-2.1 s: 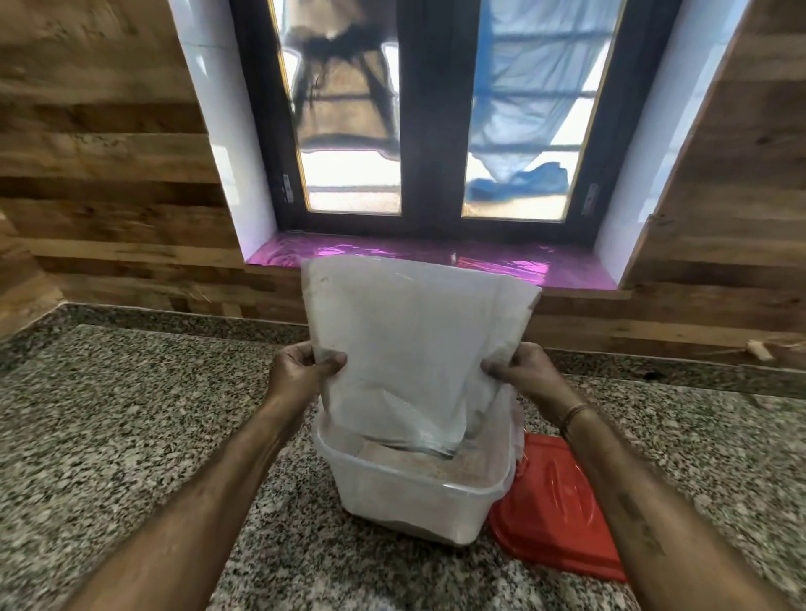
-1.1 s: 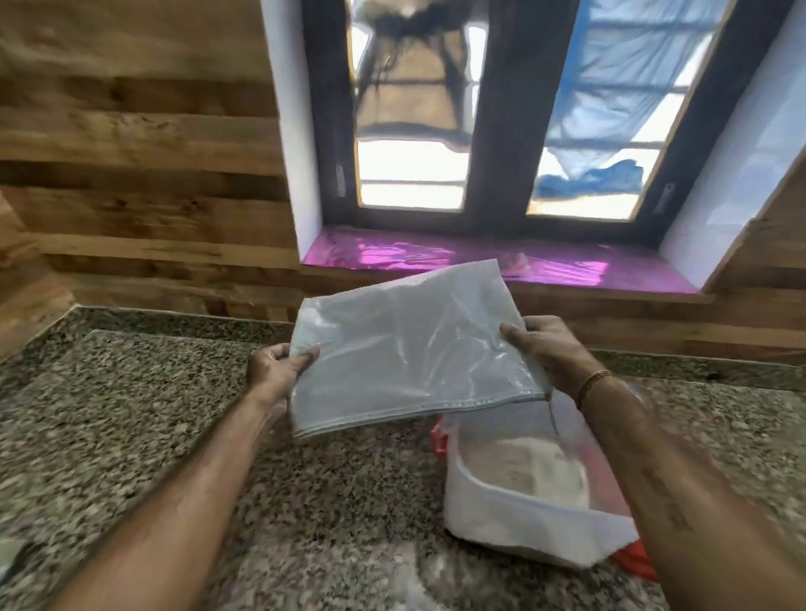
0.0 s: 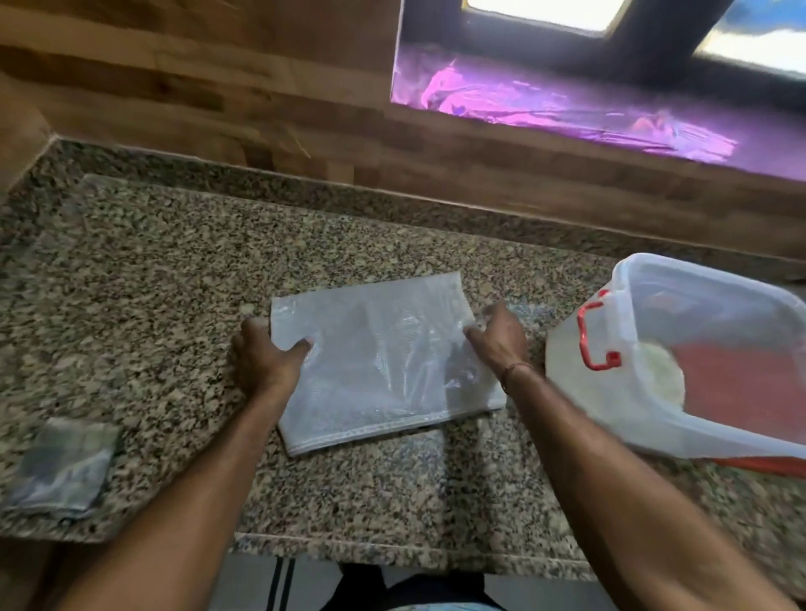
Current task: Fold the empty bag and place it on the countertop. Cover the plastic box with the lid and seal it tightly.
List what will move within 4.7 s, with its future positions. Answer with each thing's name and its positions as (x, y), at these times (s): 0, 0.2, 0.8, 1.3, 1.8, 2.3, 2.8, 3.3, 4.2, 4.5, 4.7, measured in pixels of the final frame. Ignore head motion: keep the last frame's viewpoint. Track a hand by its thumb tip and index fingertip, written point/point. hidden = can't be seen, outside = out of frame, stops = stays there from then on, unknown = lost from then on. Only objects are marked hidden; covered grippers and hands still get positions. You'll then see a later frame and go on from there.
clear plastic box: (686, 365) (686, 365) (686, 365) (668, 358) (672, 361) (698, 367) (694, 426) (694, 426) (684, 430) stops
red plastic lid: (743, 403) (743, 403) (743, 403) (743, 403) (738, 409) outside (794, 320) (725, 343) (723, 348) stops
left hand: (316, 340)/(274, 332) (366, 298)/(326, 283) outside/(755, 300) outside/(805, 342) outside/(799, 357) outside outside/(740, 256) (698, 303)/(627, 277) (729, 306)/(600, 298) (707, 312)/(599, 312) (709, 313)/(623, 318)
right hand: (468, 328)/(484, 316) (473, 284)/(490, 272) outside outside outside/(805, 422) outside outside outside outside outside outside

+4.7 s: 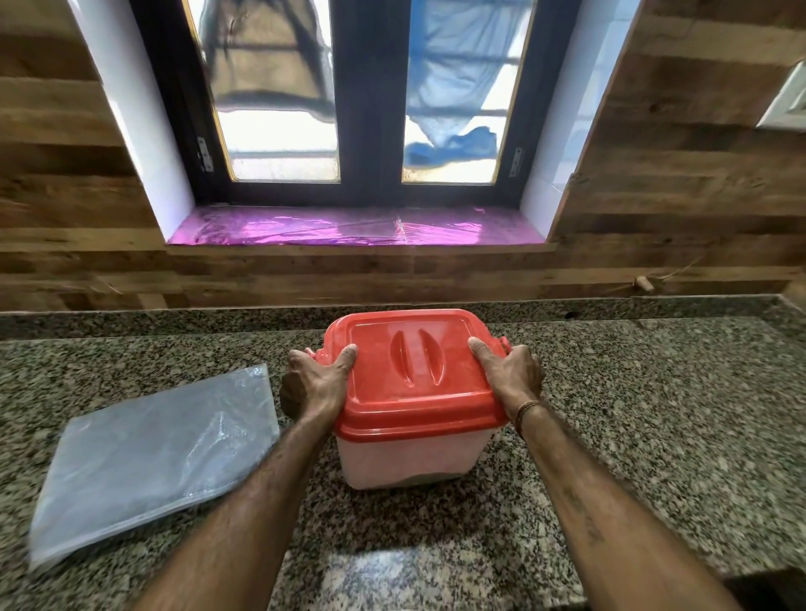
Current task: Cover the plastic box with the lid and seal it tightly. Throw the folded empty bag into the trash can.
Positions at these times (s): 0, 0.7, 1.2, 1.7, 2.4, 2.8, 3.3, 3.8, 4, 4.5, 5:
translucent white plastic bag: (157, 456) (157, 456) (157, 456) (157, 456) (157, 456) (157, 456) (210, 455) (211, 496) (223, 491) (215, 487) (224, 489)
clear plastic box: (411, 451) (411, 453) (416, 420) (440, 350) (445, 334) stops
red plastic lid: (413, 370) (411, 370) (418, 344) (443, 287) (449, 279) stops
left hand: (355, 340)/(316, 360) (346, 348)/(331, 339) (366, 320)/(345, 333) (405, 265)/(389, 280) (390, 285)/(351, 288) (220, 411)/(170, 412) (138, 500)/(102, 499) (150, 498)/(124, 475) (154, 476)/(125, 444) (126, 467)/(111, 483) (132, 488)/(119, 500)
right hand: (468, 332)/(499, 357) (481, 338)/(500, 329) (474, 324)/(483, 342) (486, 266)/(491, 291) (477, 273)/(507, 261) (298, 418)/(320, 399) (268, 450)/(289, 447) (228, 471)/(242, 468) (235, 456)/(242, 455) (241, 479)/(245, 491) (266, 450)/(268, 467)

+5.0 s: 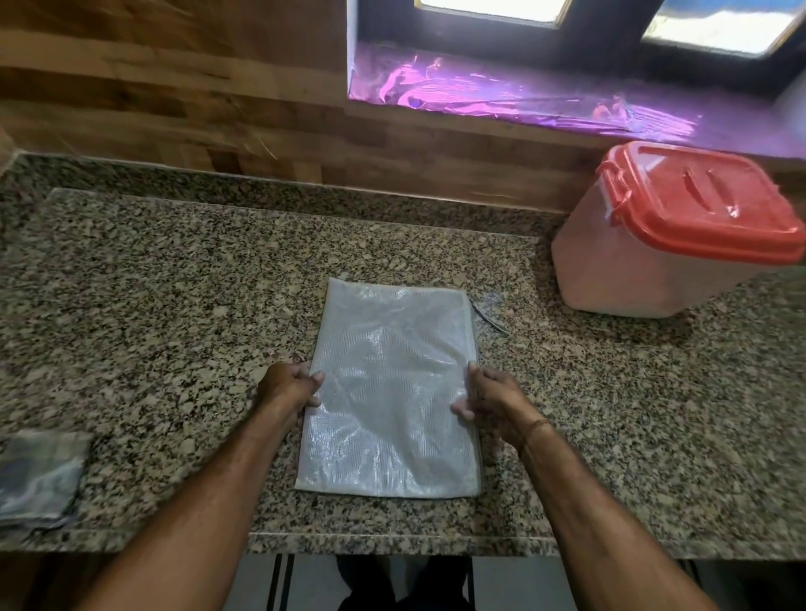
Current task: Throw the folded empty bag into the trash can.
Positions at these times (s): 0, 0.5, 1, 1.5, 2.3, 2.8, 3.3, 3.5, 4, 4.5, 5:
translucent white plastic bag: (392, 388) (415, 390) (447, 348) (434, 377) (482, 405) (486, 422) (480, 443) (478, 443) (436, 438) outside outside
left hand: (321, 379)/(312, 390) (347, 362)/(339, 373) (365, 368)/(366, 388) (363, 440)/(362, 460) (406, 418)/(399, 371) (470, 444)/(418, 399) (440, 437)/(425, 442) (441, 435)/(427, 441) (388, 428)/(380, 442) outside outside
right hand: (466, 369)/(463, 384) (492, 351)/(482, 378) (531, 341)/(516, 367) (515, 376)/(517, 397) (532, 395)/(557, 402) (519, 413)/(529, 423) (518, 415)/(504, 415) (517, 417)/(503, 413) (475, 390)/(467, 411) outside outside

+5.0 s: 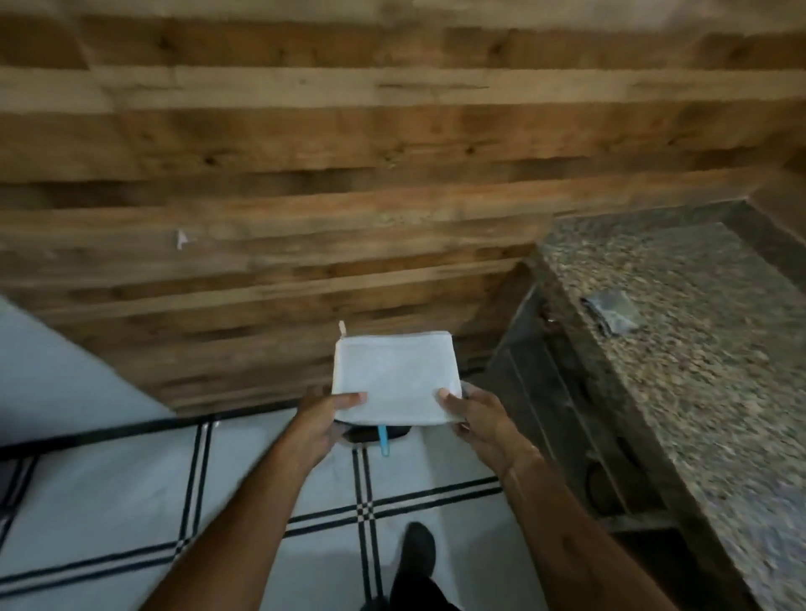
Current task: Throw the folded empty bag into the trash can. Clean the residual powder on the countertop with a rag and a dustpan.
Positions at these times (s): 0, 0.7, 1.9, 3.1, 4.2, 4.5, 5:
translucent white plastic bag: (397, 378) (334, 420) (359, 405) (368, 406) (368, 406) hidden hidden
blue dustpan: (383, 437) (383, 437) (443, 459) (499, 461) (535, 488) (539, 503) (565, 608)
small grey rag: (612, 312) (612, 312) (612, 312) (612, 312) (618, 320) (651, 342) (758, 520)
left hand: (365, 403)/(360, 388) (318, 406)/(312, 412) (354, 398)/(349, 400) (489, 385)/(482, 360) (617, 338)/(627, 318) (655, 347)/(661, 337) (746, 529)/(778, 519)
right hand: (438, 395)/(435, 392) (381, 410)/(393, 420) (426, 446)/(426, 463) (519, 477)/(509, 488) (595, 469)/(582, 471) (592, 491)/(576, 494) outside

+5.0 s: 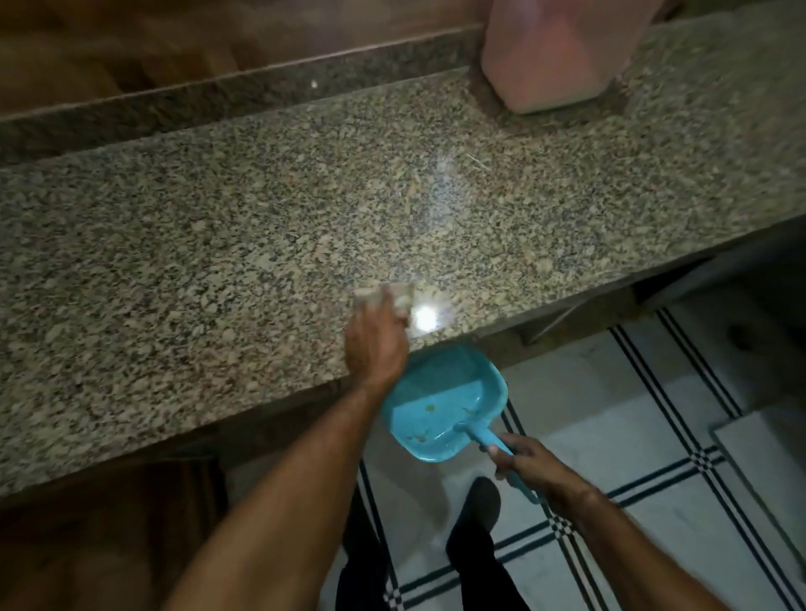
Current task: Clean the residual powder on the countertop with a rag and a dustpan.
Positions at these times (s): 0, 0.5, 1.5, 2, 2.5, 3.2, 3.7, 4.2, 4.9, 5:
blue dustpan: (446, 403) (537, 353) (566, 331) (592, 324) (611, 322) (667, 306) (681, 310) (649, 318) (614, 335) (614, 331)
small grey rag: (384, 300) (446, 264) (408, 157) (519, 124) (649, 167) (582, 119) (757, 195) (664, 239) (622, 190) (634, 203)
left hand: (394, 317)/(382, 286) (436, 266)/(437, 277) (411, 155)/(395, 178) (515, 138)/(504, 162) (639, 186)/(639, 190) (575, 121)/(564, 140) (723, 216)/(713, 224) (632, 252)/(622, 258) (609, 189)/(603, 199) (617, 213)/(614, 218)
right hand: (487, 444)/(482, 450) (576, 395)/(574, 402) (591, 362)/(585, 375) (609, 360)/(598, 362) (627, 358)/(615, 363) (700, 353)/(684, 355) (730, 359)/(714, 357) (691, 370)/(675, 369) (656, 389)/(642, 394) (655, 388)/(641, 390)

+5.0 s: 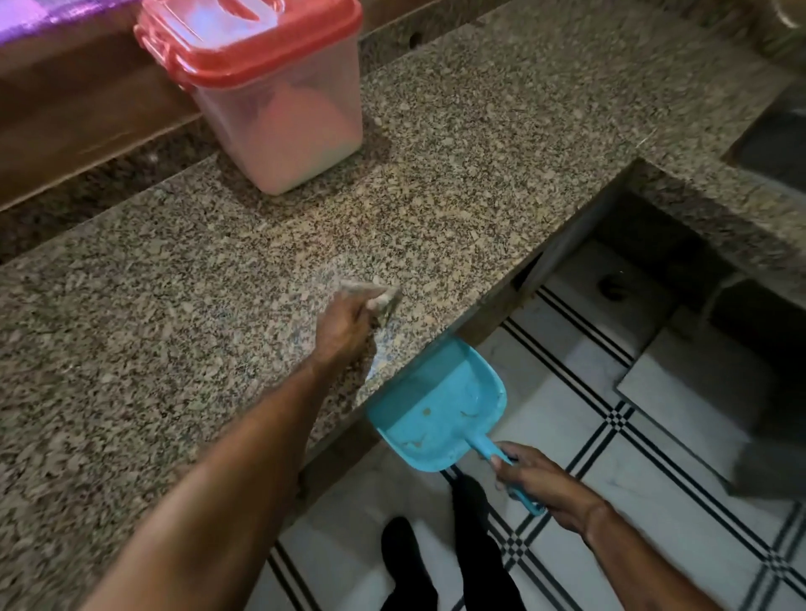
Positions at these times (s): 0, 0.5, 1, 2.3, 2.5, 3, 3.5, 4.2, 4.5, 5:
blue dustpan: (438, 403) (423, 413) (420, 407) (405, 434) (400, 433) (404, 435) (391, 434) outside outside outside
small grey rag: (373, 297) (378, 364) (428, 420) (394, 388) (395, 399) (397, 355) (401, 441) outside outside outside
left hand: (381, 294)/(389, 292) (381, 356)/(382, 351) (428, 409)/(428, 414) (404, 382)/(387, 392) (395, 396)/(386, 398) (397, 352)/(387, 349) (403, 449)/(394, 449) outside outside outside
right hand: (487, 458)/(481, 461) (478, 453)/(472, 458) (471, 450)/(465, 455) (451, 457)/(442, 461) (448, 454)/(437, 457) (447, 458)/(442, 464) (455, 463)/(447, 467) outside outside outside

